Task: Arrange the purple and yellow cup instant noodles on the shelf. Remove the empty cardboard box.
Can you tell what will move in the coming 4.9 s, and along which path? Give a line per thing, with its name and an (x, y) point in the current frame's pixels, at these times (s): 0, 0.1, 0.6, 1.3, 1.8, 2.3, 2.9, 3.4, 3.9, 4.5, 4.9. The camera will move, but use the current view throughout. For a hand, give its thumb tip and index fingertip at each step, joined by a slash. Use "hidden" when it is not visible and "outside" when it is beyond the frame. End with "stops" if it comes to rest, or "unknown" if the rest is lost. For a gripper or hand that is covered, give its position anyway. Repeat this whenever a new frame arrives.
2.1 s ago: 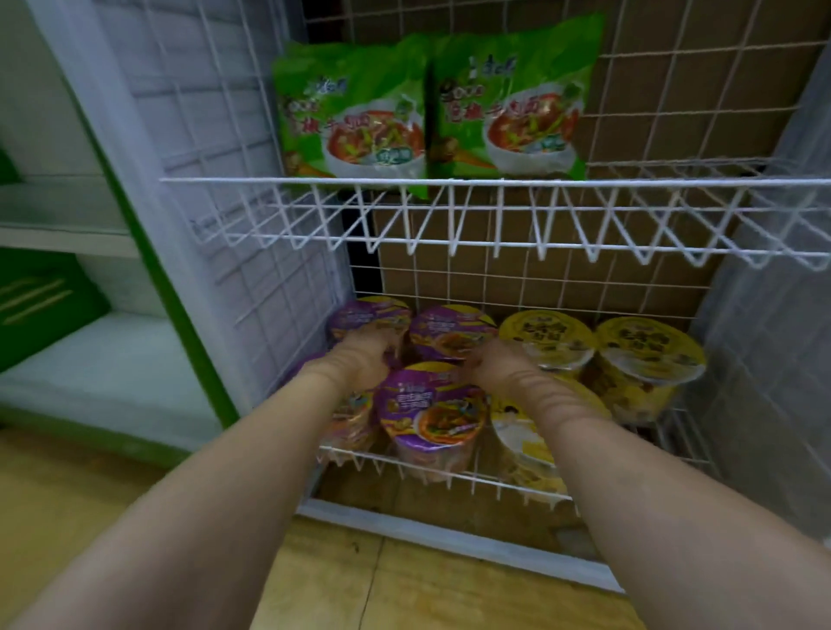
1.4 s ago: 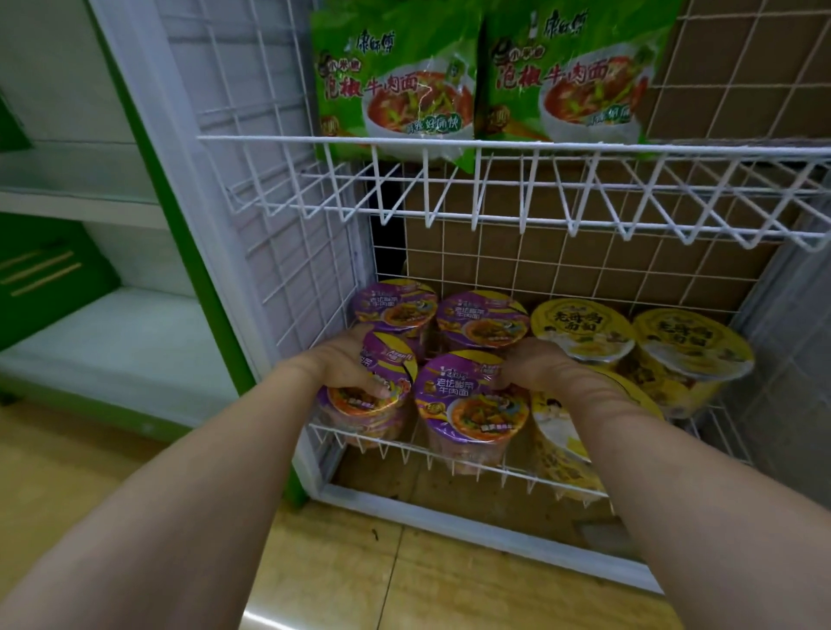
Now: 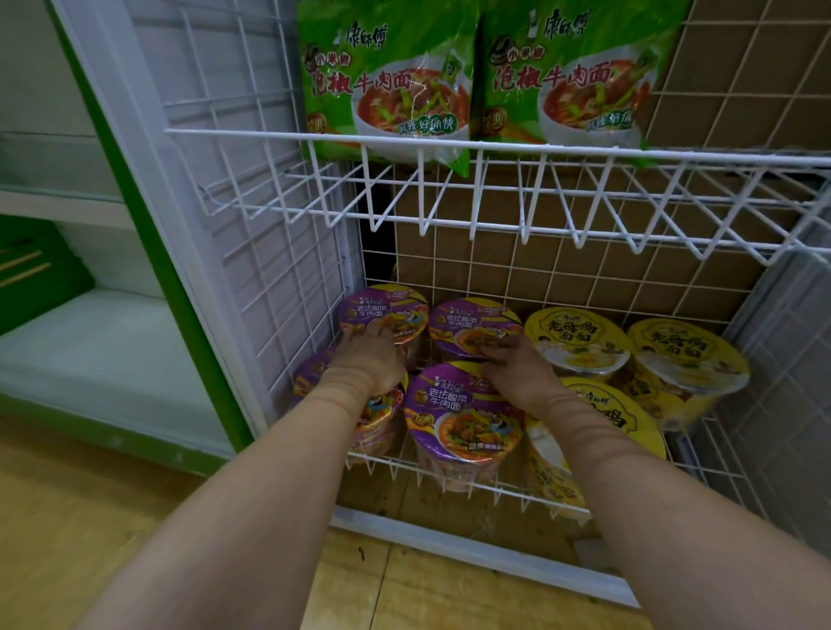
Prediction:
purple cup noodles: (364, 405) (364, 405) (364, 405) (364, 405) (361, 404) (345, 391) stops
yellow cup noodles: (574, 444) (574, 444) (574, 444) (574, 444) (574, 444) (587, 443) (588, 442) (588, 441) (589, 442) (606, 436) (625, 434)
left hand: (401, 347)/(385, 324) (405, 343)/(383, 324) (419, 347)/(408, 325) (343, 329)/(354, 318) (396, 408)/(385, 337) (518, 400)/(498, 340) (572, 454)/(549, 383) (616, 433)/(579, 359) (608, 439)/(584, 360) (609, 424)/(605, 382) outside/(802, 572)
right hand: (480, 360)/(481, 344) (481, 358)/(481, 342) (462, 351)/(465, 333) (476, 364)/(480, 343) (472, 389)/(487, 362) (584, 369)/(581, 367) (626, 407)/(640, 400) (631, 395)/(638, 395) (630, 371)/(624, 371) (638, 404)/(634, 387) outside

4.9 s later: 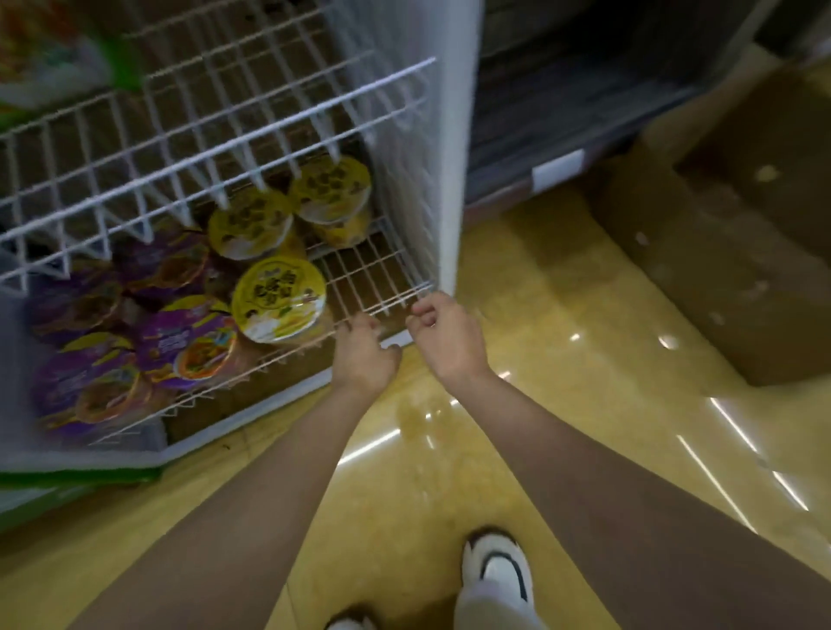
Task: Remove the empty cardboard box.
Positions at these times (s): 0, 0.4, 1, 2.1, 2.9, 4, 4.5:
empty cardboard box: (740, 234) (740, 234) (740, 234) (740, 234) (740, 234) outside outside
left hand: (393, 344)/(375, 324) (689, 278)/(634, 267) outside outside outside outside unknown
right hand: (413, 313)/(412, 306) (722, 264)/(733, 266) outside outside outside outside unknown

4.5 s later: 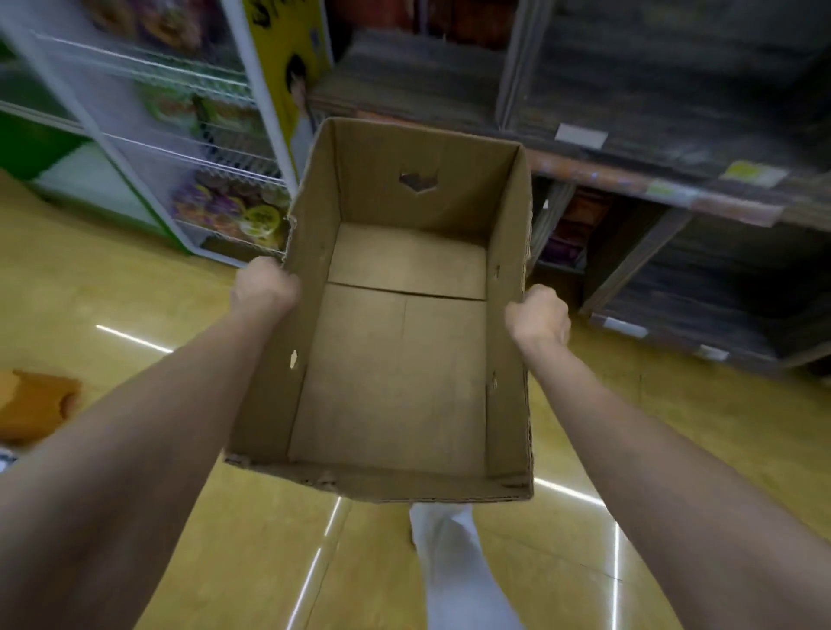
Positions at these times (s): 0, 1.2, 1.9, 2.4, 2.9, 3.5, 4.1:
empty cardboard box: (396, 331) outside outside hidden hidden hidden hidden
left hand: (290, 277)/(278, 280) outside unknown
right hand: (518, 303)/(521, 300) outside outside unknown

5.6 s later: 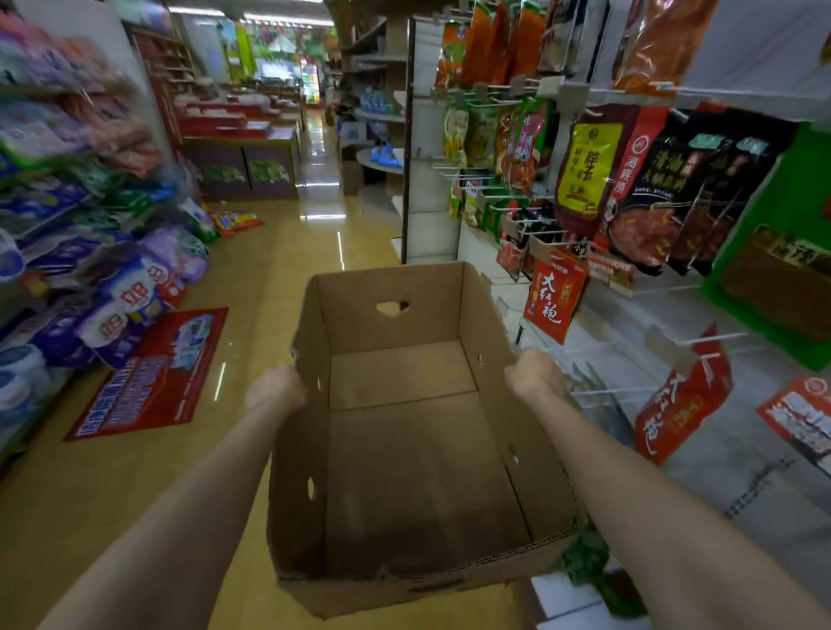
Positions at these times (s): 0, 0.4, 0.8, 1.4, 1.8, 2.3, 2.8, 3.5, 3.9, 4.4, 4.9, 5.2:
empty cardboard box: (413, 435) (373, 409) (350, 351) (348, 316) (364, 269) (355, 248) (347, 235) (357, 208) (355, 210) (346, 204) (351, 247) (355, 275)
left hand: (295, 388)/(290, 388) (267, 366)/(263, 366) (265, 315)/(262, 319) (284, 285)/(280, 285) (302, 248)/(299, 250) (307, 225)/(305, 228) (309, 218)/(305, 222) (323, 193)/(319, 196) (325, 194)/(322, 198) (318, 195)/(317, 200) (320, 240)/(319, 245) (326, 270)/(324, 273)
right hand: (512, 367)/(517, 371) (461, 345)/(465, 351) (426, 299)/(430, 305) (412, 276)/(415, 282) (414, 235)/(414, 242) (404, 222)/(403, 227) (395, 215)/(391, 216) (394, 190)/(393, 195) (390, 195)/(389, 199) (382, 198)/(378, 198) (384, 245)/(387, 249) (385, 277)/(388, 281)

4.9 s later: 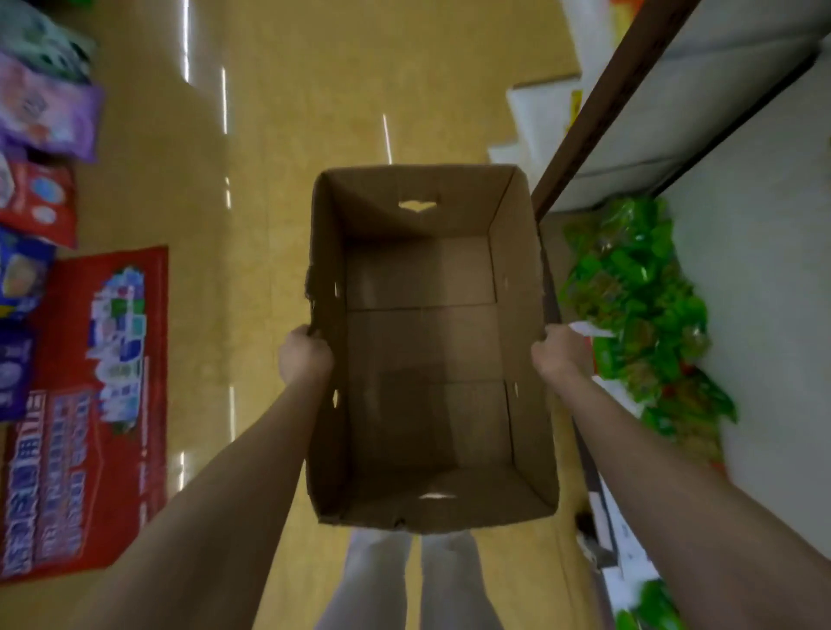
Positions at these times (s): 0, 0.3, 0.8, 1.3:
empty cardboard box: (426, 348) (431, 370) (440, 385) (444, 353)
left hand: (311, 336)/(312, 332) (347, 372)/(341, 364) (368, 392)/(361, 386) (380, 361)/(383, 355)
right hand: (545, 340)/(549, 336) (519, 383)/(521, 378) (513, 388)/(514, 387) (509, 354)/(514, 350)

